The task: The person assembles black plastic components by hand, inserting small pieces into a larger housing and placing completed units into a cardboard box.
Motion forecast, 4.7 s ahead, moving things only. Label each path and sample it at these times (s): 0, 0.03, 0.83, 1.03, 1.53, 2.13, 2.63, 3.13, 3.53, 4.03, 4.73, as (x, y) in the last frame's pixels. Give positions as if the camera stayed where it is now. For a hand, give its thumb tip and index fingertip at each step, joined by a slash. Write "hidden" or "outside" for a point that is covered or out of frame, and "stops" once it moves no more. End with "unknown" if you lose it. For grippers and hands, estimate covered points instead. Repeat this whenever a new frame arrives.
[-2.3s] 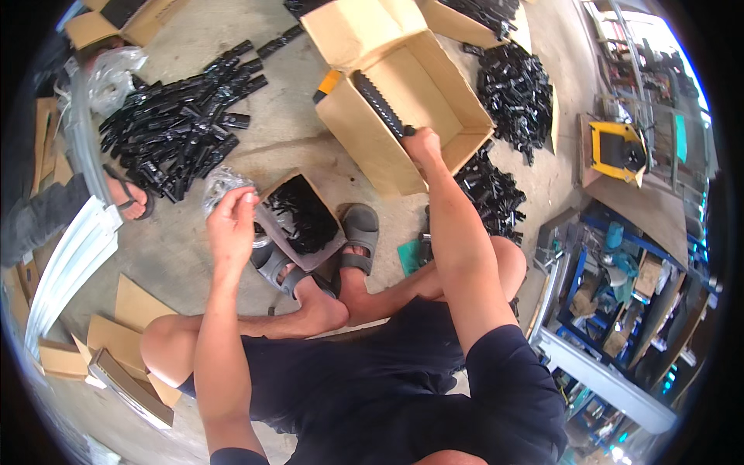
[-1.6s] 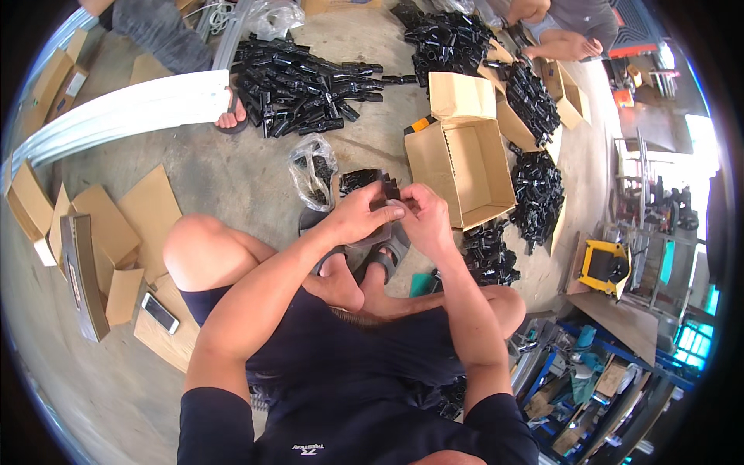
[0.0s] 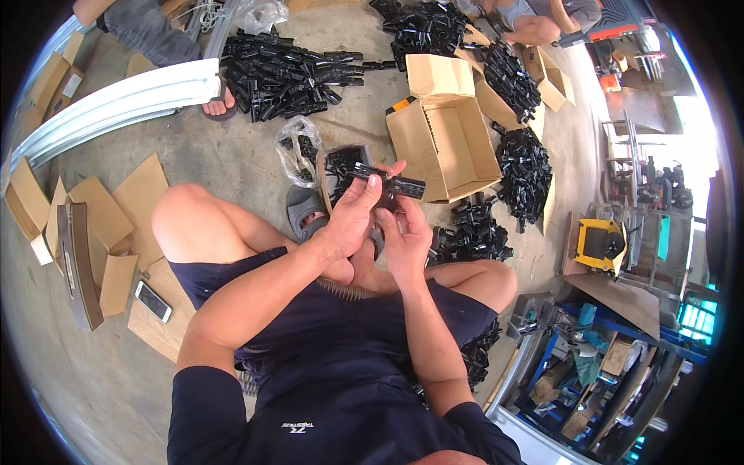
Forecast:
black hinged pipe-joint assembly: (389, 185) (390, 185) (412, 184) (381, 206) (306, 287) (308, 281) (348, 258) (363, 223) (362, 210) (358, 218) (365, 219)
left hand: (372, 174)/(391, 174) (372, 174)/(391, 174) (363, 197)/(361, 171) (120, 210)/(127, 197) (150, 288)/(133, 299) (160, 281)/(139, 294) (219, 248)/(211, 236) (357, 223)/(362, 200) (347, 216)/(360, 205) (354, 237)/(360, 219) (365, 240)/(367, 218)
right hand: (380, 213)/(392, 193) (379, 213)/(391, 193) (408, 207)/(405, 194) (380, 233)/(376, 218) (297, 306)/(295, 278) (302, 297)/(295, 274) (333, 278)/(329, 246) (366, 233)/(370, 205) (362, 227)/(359, 200) (355, 240)/(363, 204) (382, 239)/(379, 212)

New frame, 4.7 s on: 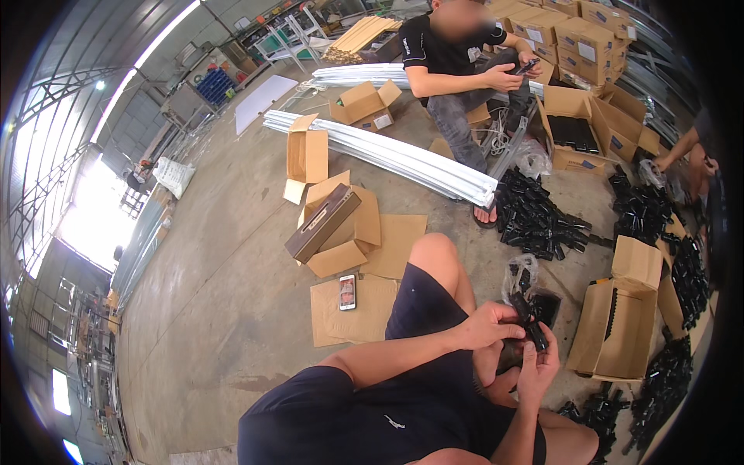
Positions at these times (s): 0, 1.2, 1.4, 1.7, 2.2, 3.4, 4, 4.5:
black hinged pipe-joint assembly: (529, 322) (529, 330) (530, 331) (533, 330) (532, 333) (526, 330) (535, 239) (542, 245)
left hand: (520, 333)/(531, 323) (513, 349)/(525, 334) (515, 349)/(528, 334) (514, 350)/(527, 331) (517, 348)/(527, 330) (507, 342)/(516, 325) (536, 254)/(531, 225) (541, 257)/(539, 219)
right hand: (530, 341)/(540, 325) (524, 345)/(533, 334) (527, 345)/(535, 334) (531, 344)/(539, 332) (530, 344)/(538, 333) (524, 342)/(537, 327) (537, 315)/(541, 313) (527, 312)/(528, 306)

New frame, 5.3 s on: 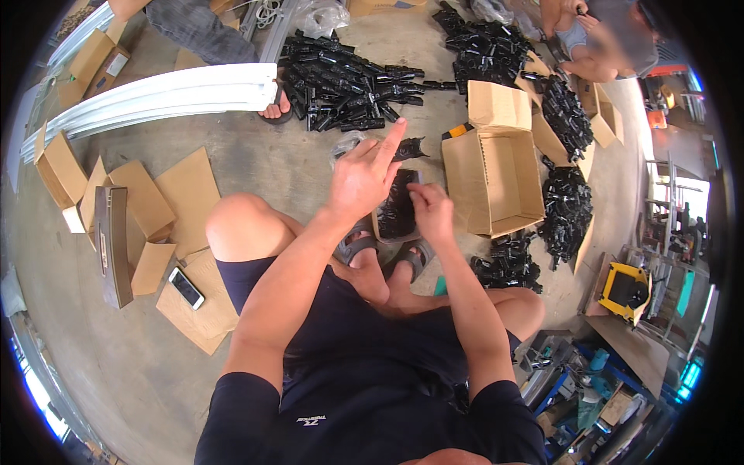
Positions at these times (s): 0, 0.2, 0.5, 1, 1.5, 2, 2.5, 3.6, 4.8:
black hinged pipe-joint assembly: (407, 149) (418, 151) (421, 161) (421, 163) (407, 139) (339, 116) (356, 118) (368, 123) (378, 149)
small black screw: (409, 186) (449, 180) hidden hidden hidden hidden hidden hidden hidden
left hand: (399, 165)/(406, 121) (404, 168)/(413, 123) (410, 177)/(421, 130) (412, 179)/(419, 131) (402, 158)/(399, 135) (345, 121)/(337, 109) (358, 126)/(351, 116) (371, 127)/(365, 116) (381, 154)/(375, 140)
right hand: (417, 196)/(417, 187) (454, 187)/(456, 175) (439, 176)/(435, 168) (432, 170)/(429, 157) (424, 183)/(424, 178) (377, 175)/(377, 173) (353, 174)/(357, 165) (361, 173)/(364, 155) (434, 203)/(433, 196)

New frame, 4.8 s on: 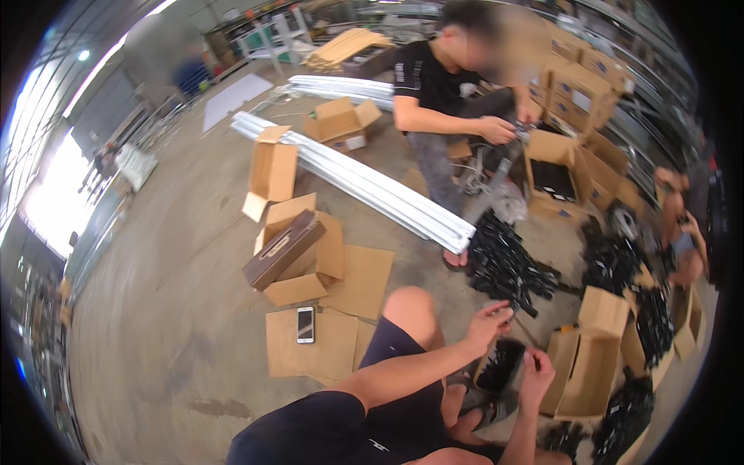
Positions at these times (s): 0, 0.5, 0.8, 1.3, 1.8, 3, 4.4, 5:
black hinged pipe-joint assembly: (507, 309) (541, 343) (541, 354) (535, 356) (539, 361) stops
left hand: (509, 311)/(507, 304) (532, 351)/(533, 340) (531, 363)/(534, 348) (527, 368)/(528, 353) (531, 370)/(533, 356) stops
right hand: (526, 358)/(528, 353) (552, 371)/(556, 366) (548, 369)/(548, 364) (539, 369)/(535, 365) (543, 371)/(542, 367) stops

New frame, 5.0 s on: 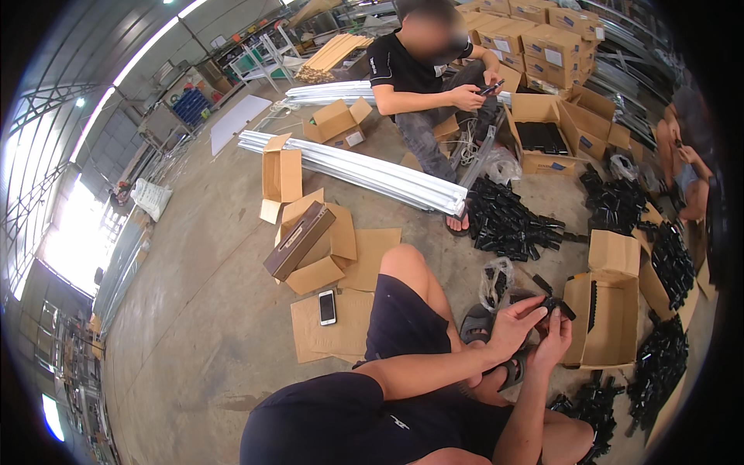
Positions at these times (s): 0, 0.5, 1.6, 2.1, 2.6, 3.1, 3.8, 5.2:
black hinged pipe-joint assembly: (551, 302) (522, 338) (508, 321) (510, 308) (510, 265) (495, 229) (490, 222) (522, 253)
black pipe-joint half shell: (574, 237) (574, 237) (574, 237) (574, 237) (574, 237) (574, 237) (574, 237) (553, 247)
left hand: (541, 310)/(543, 296) (506, 333)/(522, 334) (497, 330)/(508, 313) (502, 312)/(508, 287) (512, 261)/(519, 253) (495, 222)/(497, 223) (488, 220)/(491, 222) (518, 241)/(524, 245)
right hand: (556, 314)/(554, 312) (537, 344)/(531, 321) (509, 339)/(525, 312) (518, 331)/(533, 310) (534, 320)/(539, 311) (516, 298)/(519, 296) (536, 273)/(539, 276) (558, 257)/(566, 254)

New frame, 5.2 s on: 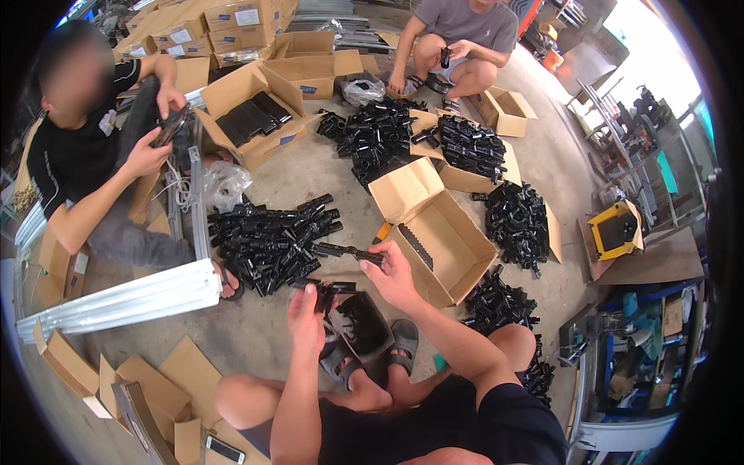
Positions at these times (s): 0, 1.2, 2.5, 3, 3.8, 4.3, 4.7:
black hinged pipe-joint assembly: (324, 292) (377, 342) (402, 349) (400, 342) (414, 345) (319, 305) (290, 304)
black pipe-joint half shell: (349, 252) (377, 331) (405, 341) (402, 333) (414, 334) (315, 292) (294, 294)
left hand: (310, 286)/(318, 279) (369, 346)/(378, 323) (403, 361)/(403, 338) (399, 356)/(402, 333) (406, 345)/(413, 330) (322, 309)/(322, 297) (303, 310)/(285, 293)
right hand: (364, 261)/(370, 249) (403, 359)/(401, 325) (405, 361)/(410, 338) (404, 354)/(408, 333) (412, 338)/(413, 322) (395, 306)/(392, 299) (327, 315)/(328, 312)

